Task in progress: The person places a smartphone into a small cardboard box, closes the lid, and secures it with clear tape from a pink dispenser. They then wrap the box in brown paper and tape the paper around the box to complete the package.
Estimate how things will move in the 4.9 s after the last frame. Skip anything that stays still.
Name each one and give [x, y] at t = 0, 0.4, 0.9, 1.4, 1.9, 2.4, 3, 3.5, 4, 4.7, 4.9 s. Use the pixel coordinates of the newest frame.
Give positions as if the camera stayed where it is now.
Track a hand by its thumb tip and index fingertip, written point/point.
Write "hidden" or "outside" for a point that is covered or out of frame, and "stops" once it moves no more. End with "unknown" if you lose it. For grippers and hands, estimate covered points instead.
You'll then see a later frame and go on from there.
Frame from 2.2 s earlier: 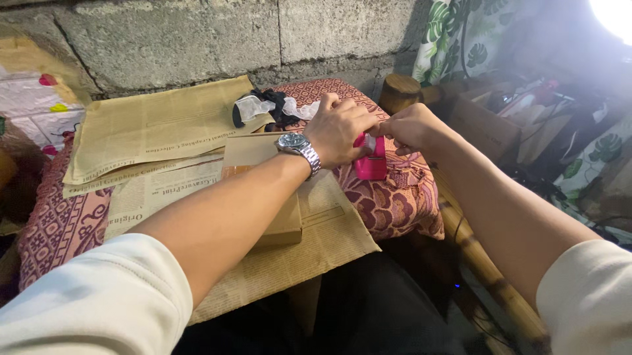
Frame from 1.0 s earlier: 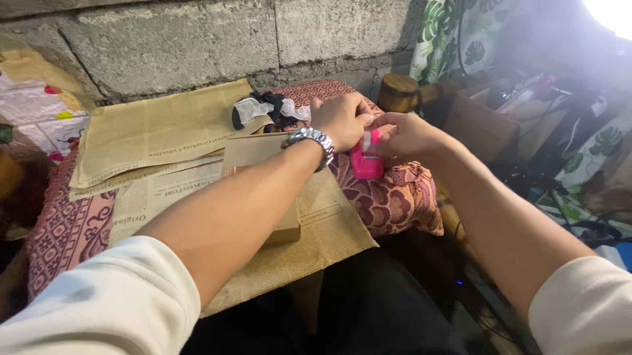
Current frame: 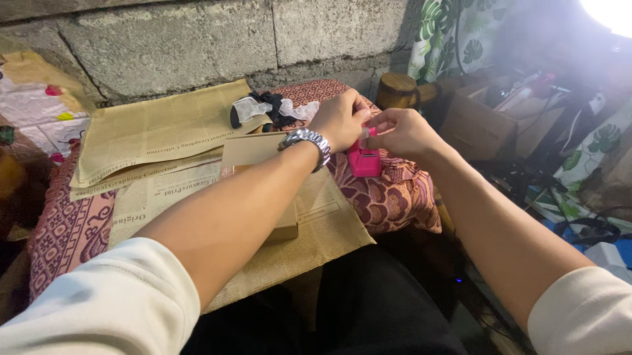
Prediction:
left hand: [368, 112]/[360, 111] [365, 118]/[357, 115] [365, 116]/[358, 115] [364, 103]/[358, 106] [369, 115]/[363, 113] [368, 122]/[361, 120] [369, 143]/[363, 125] [365, 146]/[363, 128] [367, 151]/[361, 132] [364, 147]/[358, 126] [363, 149]/[356, 126]
right hand: [365, 144]/[371, 130] [364, 147]/[371, 125] [364, 151]/[370, 128] [367, 144]/[369, 128] [376, 122]/[376, 113] [372, 130]/[370, 119] [373, 124]/[370, 111] [377, 111]/[377, 100] [383, 108]/[383, 98] [383, 124]/[384, 113] [384, 130]/[387, 120]

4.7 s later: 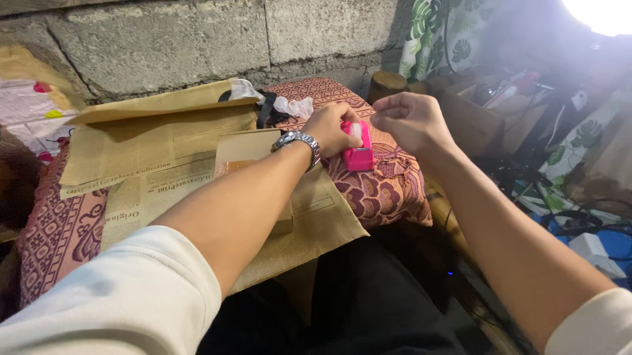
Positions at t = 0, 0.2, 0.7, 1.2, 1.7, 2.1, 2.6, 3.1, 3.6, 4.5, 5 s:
small cardboard box with orange stripe: [250, 175] [250, 175] [250, 175] [250, 175] [250, 175] [250, 175] [250, 175] [250, 175] [250, 175] [267, 181] [249, 195]
left hand: [358, 144]/[352, 123] [357, 147]/[350, 124] [361, 138]/[355, 130] [357, 147]/[356, 127] [359, 143]/[355, 128] [359, 142]/[355, 128] [359, 142]/[356, 127] [361, 140]/[359, 124] [228, 124]/[226, 112] [245, 229]/[233, 199] [222, 221]/[202, 199]
right hand: [376, 121]/[377, 110] [377, 127]/[380, 117] [382, 127]/[389, 123] [379, 148]/[385, 140] [371, 163]/[369, 157] [367, 163]/[369, 147] [367, 168]/[367, 149] [375, 173]/[369, 150] [374, 165]/[363, 147] [289, 188]/[311, 149] [272, 207]/[289, 167]

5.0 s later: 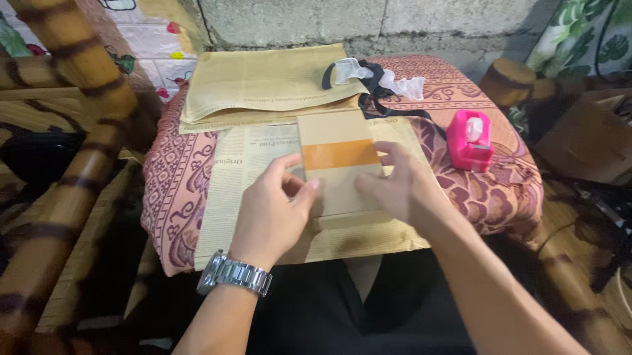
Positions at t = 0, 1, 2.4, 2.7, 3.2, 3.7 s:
small cardboard box with orange stripe: [342, 164] [326, 178] [333, 158] [344, 163] [349, 166] [354, 164]
brown printed wrapping paper sheet: [306, 197] [306, 197] [333, 198] [335, 200] [339, 199] [347, 196]
left hand: [315, 183]/[298, 157] [266, 187]/[253, 170] [330, 149]/[318, 150] [316, 144]/[326, 159] [330, 142]/[327, 115] [319, 112]/[321, 114]
right hand: [360, 181]/[382, 144] [431, 135]/[450, 108] [322, 174]/[335, 138] [332, 158]/[362, 127] [333, 172]/[370, 127] [336, 173]/[376, 131]

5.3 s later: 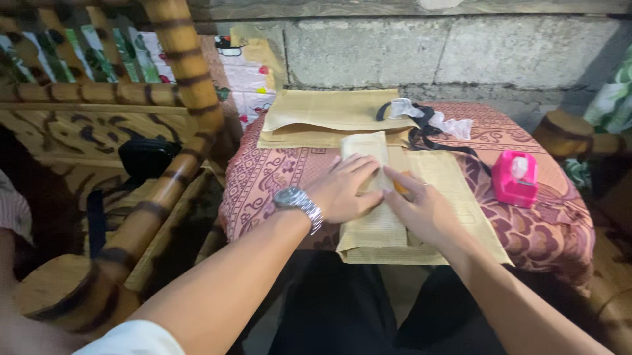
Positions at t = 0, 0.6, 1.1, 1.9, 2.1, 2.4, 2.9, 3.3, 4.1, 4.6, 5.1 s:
brown printed wrapping paper sheet: [390, 214] [394, 211] [393, 210] [393, 212] [392, 211] [393, 209] [395, 212] [396, 211] [438, 223] stops
left hand: [380, 197]/[375, 164] [382, 198]/[376, 164] [386, 194]/[376, 167] [389, 192]/[377, 174] [387, 192]/[376, 174] [387, 190]/[376, 172] [390, 192]/[378, 171] [391, 190]/[379, 170] [517, 188]/[527, 184] [511, 192]/[521, 184] [507, 191]/[517, 189]
right hand: [385, 193]/[386, 169] [451, 183]/[447, 170] [604, 198]/[616, 187] [538, 185]/[537, 199] [519, 191]/[542, 202] [505, 198]/[549, 195] [520, 198]/[544, 191] [528, 195]/[549, 185] [533, 200]/[549, 195] [534, 203]/[551, 199] [521, 202]/[518, 210]

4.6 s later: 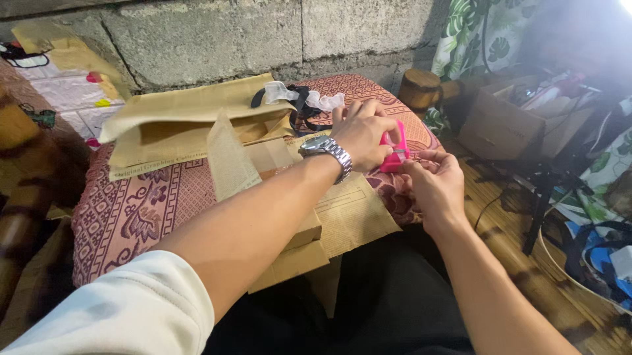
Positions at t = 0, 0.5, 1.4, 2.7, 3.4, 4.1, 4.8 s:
small cardboard box with orange stripe: [281, 177] [281, 177] [281, 177] [281, 177] [281, 177] [281, 177] [255, 200]
brown printed wrapping paper sheet: [331, 213] [331, 213] [331, 213] [331, 213] [331, 213] [219, 226] [240, 220]
strip of clear tape: hidden [396, 160] [394, 152] [407, 162] [251, 166] [132, 200] [123, 199]
left hand: [388, 155]/[394, 145] [384, 155]/[392, 151] [395, 129]/[390, 129] [400, 113]/[391, 108] [248, 158]/[245, 167] [131, 203]/[142, 210] [125, 200]/[130, 203]
right hand: [408, 160]/[420, 153] [397, 163]/[397, 171] [395, 155]/[395, 170] [411, 166]/[405, 169] [252, 174]/[257, 180] [288, 173]/[286, 149] [285, 246]/[279, 202]

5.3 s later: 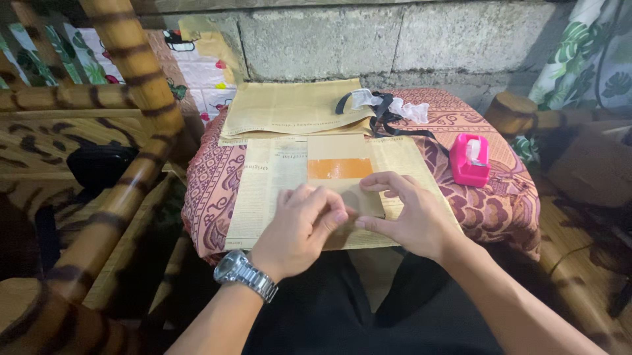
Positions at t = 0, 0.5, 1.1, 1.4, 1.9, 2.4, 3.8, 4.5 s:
strip of clear tape: [346, 212] [330, 188] [329, 206] [332, 205] [331, 202] [331, 199] [330, 206] [330, 206]
left hand: [343, 212]/[339, 212] [327, 184]/[330, 192] [330, 220]/[324, 209] [332, 223]/[328, 216] [330, 222]/[329, 211] [330, 222]/[329, 188] [318, 217]/[326, 191] [306, 204]/[307, 182]

